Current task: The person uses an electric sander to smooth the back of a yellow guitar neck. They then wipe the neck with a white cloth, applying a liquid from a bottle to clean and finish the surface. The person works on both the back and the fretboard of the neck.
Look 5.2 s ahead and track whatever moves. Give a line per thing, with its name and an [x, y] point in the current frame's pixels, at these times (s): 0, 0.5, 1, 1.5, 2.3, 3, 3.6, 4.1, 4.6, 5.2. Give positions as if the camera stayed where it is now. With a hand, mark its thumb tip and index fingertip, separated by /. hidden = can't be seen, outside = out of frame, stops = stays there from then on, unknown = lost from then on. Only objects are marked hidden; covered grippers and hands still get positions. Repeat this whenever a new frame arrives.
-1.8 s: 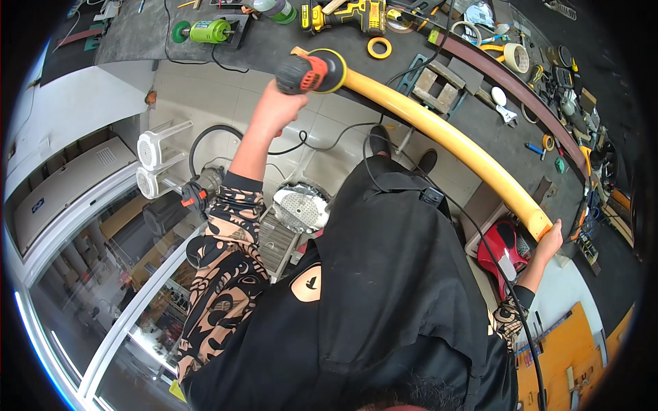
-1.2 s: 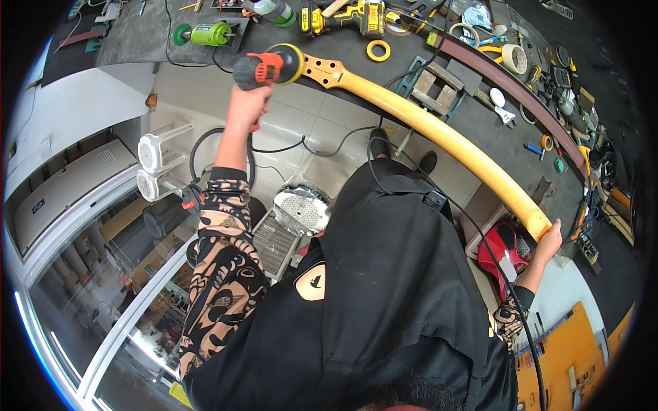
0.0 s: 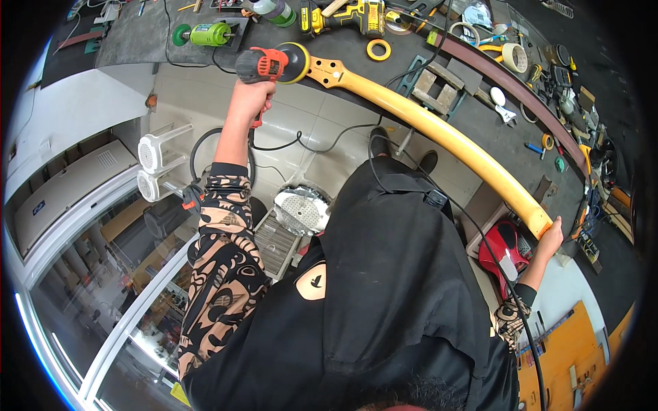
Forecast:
red electric sander with yellow pad: [271, 65] [296, 71] [303, 77] [255, 139] [301, 241] [299, 247] [302, 222] [294, 174] [306, 202] [336, 253]
yellow guitar neck: [437, 128] [439, 128] [440, 126] [446, 133] [460, 146] [492, 102] [484, 102] [498, 111] [506, 131] [510, 155]
left hand: [272, 88]/[271, 87] [292, 97]/[293, 97] [296, 98]/[294, 97] [276, 154]/[271, 145] [325, 245]/[319, 236] [323, 244]/[317, 237] [328, 225]/[320, 216] [313, 186]/[307, 176] [327, 206]/[320, 201] [356, 254]/[348, 248]
right hand: [560, 216]/[550, 219] [561, 217]/[551, 220] [561, 216]/[549, 219] [556, 216]/[549, 218] [540, 190]/[511, 215] [541, 225]/[538, 199] [529, 207]/[538, 182] [508, 190]/[521, 168] [548, 218]/[561, 202] [548, 211]/[555, 199]

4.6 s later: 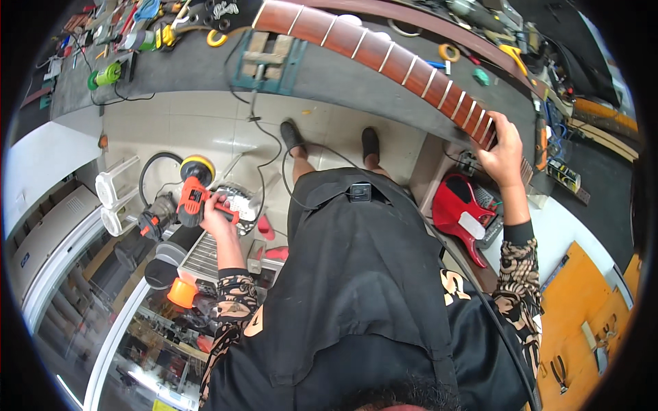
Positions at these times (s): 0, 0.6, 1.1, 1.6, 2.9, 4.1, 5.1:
red electric sander with yellow pad: [194, 195] [222, 238] [229, 249] [227, 239] [157, 230] [103, 234] [61, 316]
yellow guitar neck: [386, 59] [397, 82] [415, 88] [426, 90] [437, 86] [469, 92] [469, 92]
left hand: [214, 195]/[210, 192] [244, 237]/[237, 232] [254, 244]/[246, 242] [253, 237]/[246, 234] [179, 257]/[168, 211] [115, 227]/[110, 220] [67, 309]/[57, 298]
right hand: [478, 140]/[488, 113] [488, 139]/[491, 120] [494, 141]/[496, 122] [498, 140]/[500, 119] [501, 122]/[508, 92] unknown

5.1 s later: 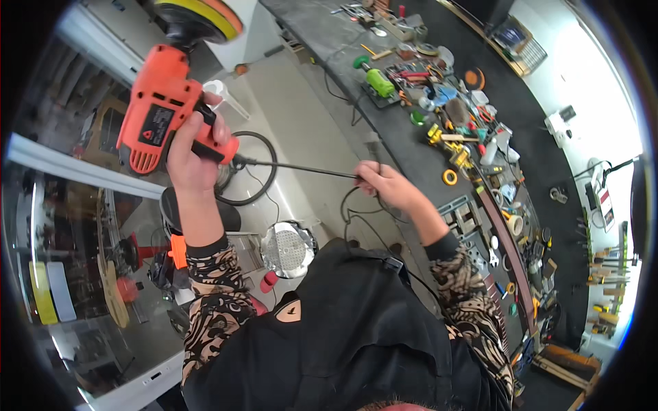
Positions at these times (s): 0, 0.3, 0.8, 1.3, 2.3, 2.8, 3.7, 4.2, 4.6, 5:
red electric sander with yellow pad: [168, 98] [240, 180] [285, 194] [497, 296] [500, 337] [546, 346] [524, 409] outside hidden hidden
left hand: [194, 118]/[198, 87] [231, 221]/[234, 207] [287, 249]/[291, 227] [461, 322]/[484, 296] [489, 318]/[511, 327] [528, 342]/[548, 337] [522, 403]/[530, 407] outside unknown
right hand: [356, 169]/[350, 182] [328, 185]/[326, 175] [441, 301]/[430, 295] [493, 367]/[496, 359] [503, 395]/[510, 389] outside/[474, 405] outside outside unknown

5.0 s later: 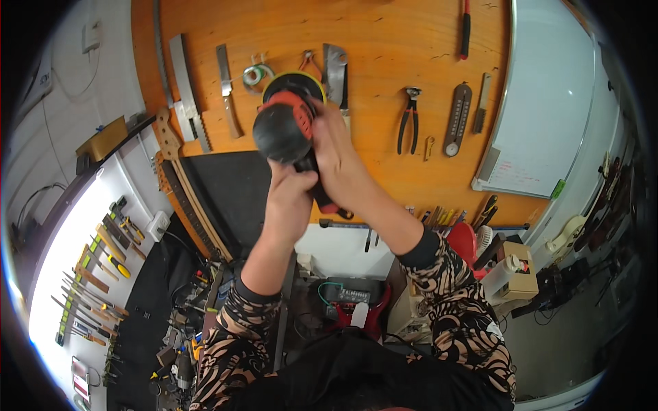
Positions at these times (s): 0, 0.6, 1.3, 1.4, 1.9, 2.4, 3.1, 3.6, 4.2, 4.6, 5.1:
red electric sander with yellow pad: [288, 123] outside outside outside outside outside outside outside outside stops
left hand: [306, 169]/[288, 126] outside outside outside outside outside outside outside outside outside outside
right hand: [314, 125]/[309, 102] outside outside outside outside outside [389, 2]/outside outside outside outside [380, 8]/outside

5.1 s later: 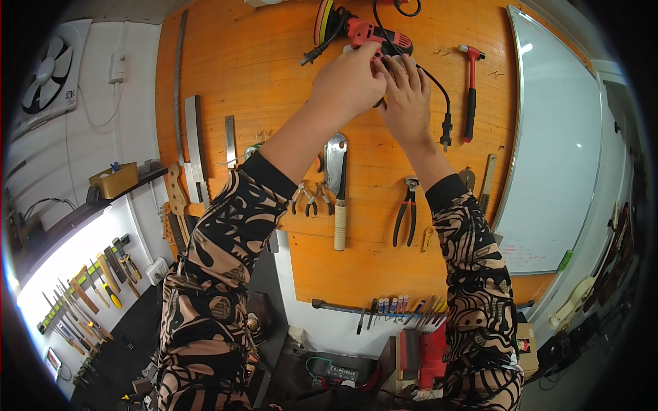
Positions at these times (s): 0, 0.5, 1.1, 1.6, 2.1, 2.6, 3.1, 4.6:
red electric sander with yellow pad: [366, 34] [370, 50] hidden hidden hidden hidden hidden hidden
left hand: [379, 73]/[374, 49] [383, 174]/[389, 143] outside unknown
right hand: [382, 89]/[378, 60] [386, 140]/[389, 102] [279, 287]/[283, 259] outside outside outside unknown

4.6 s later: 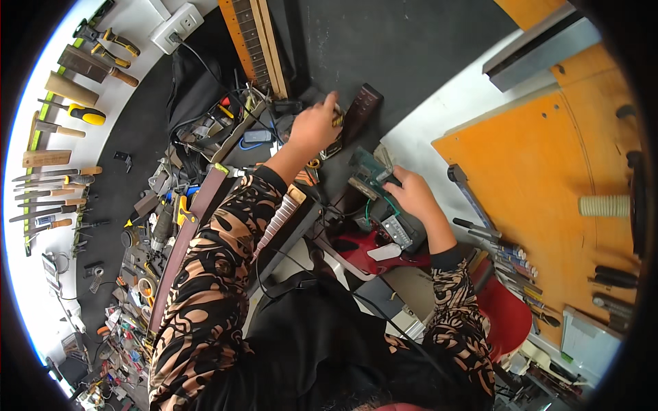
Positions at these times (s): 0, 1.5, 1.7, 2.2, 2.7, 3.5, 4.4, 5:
yellow guitar neck: [278, 221] [278, 221] [278, 221] [278, 221] [278, 221] [190, 345] [196, 348] [193, 349]
teal bench vise: [372, 173] [354, 130] [352, 131] [343, 141] stops
black and yellow can: [332, 132] [317, 89] stops
left hand: [336, 130]/[335, 94] [343, 114]/[342, 87] [348, 110]/[350, 83] [231, 293]/[231, 276] [238, 354]/[228, 348] [196, 376]/[192, 367] [190, 358]/[197, 356] [193, 365]/[198, 365]
right hand: [387, 186]/[391, 175] [368, 138]/[377, 118] [367, 138]/[380, 118] [339, 204]/[335, 184] [251, 267]/[219, 260] [218, 335]/[218, 329] [213, 334]/[195, 326] [125, 306]/[111, 302]

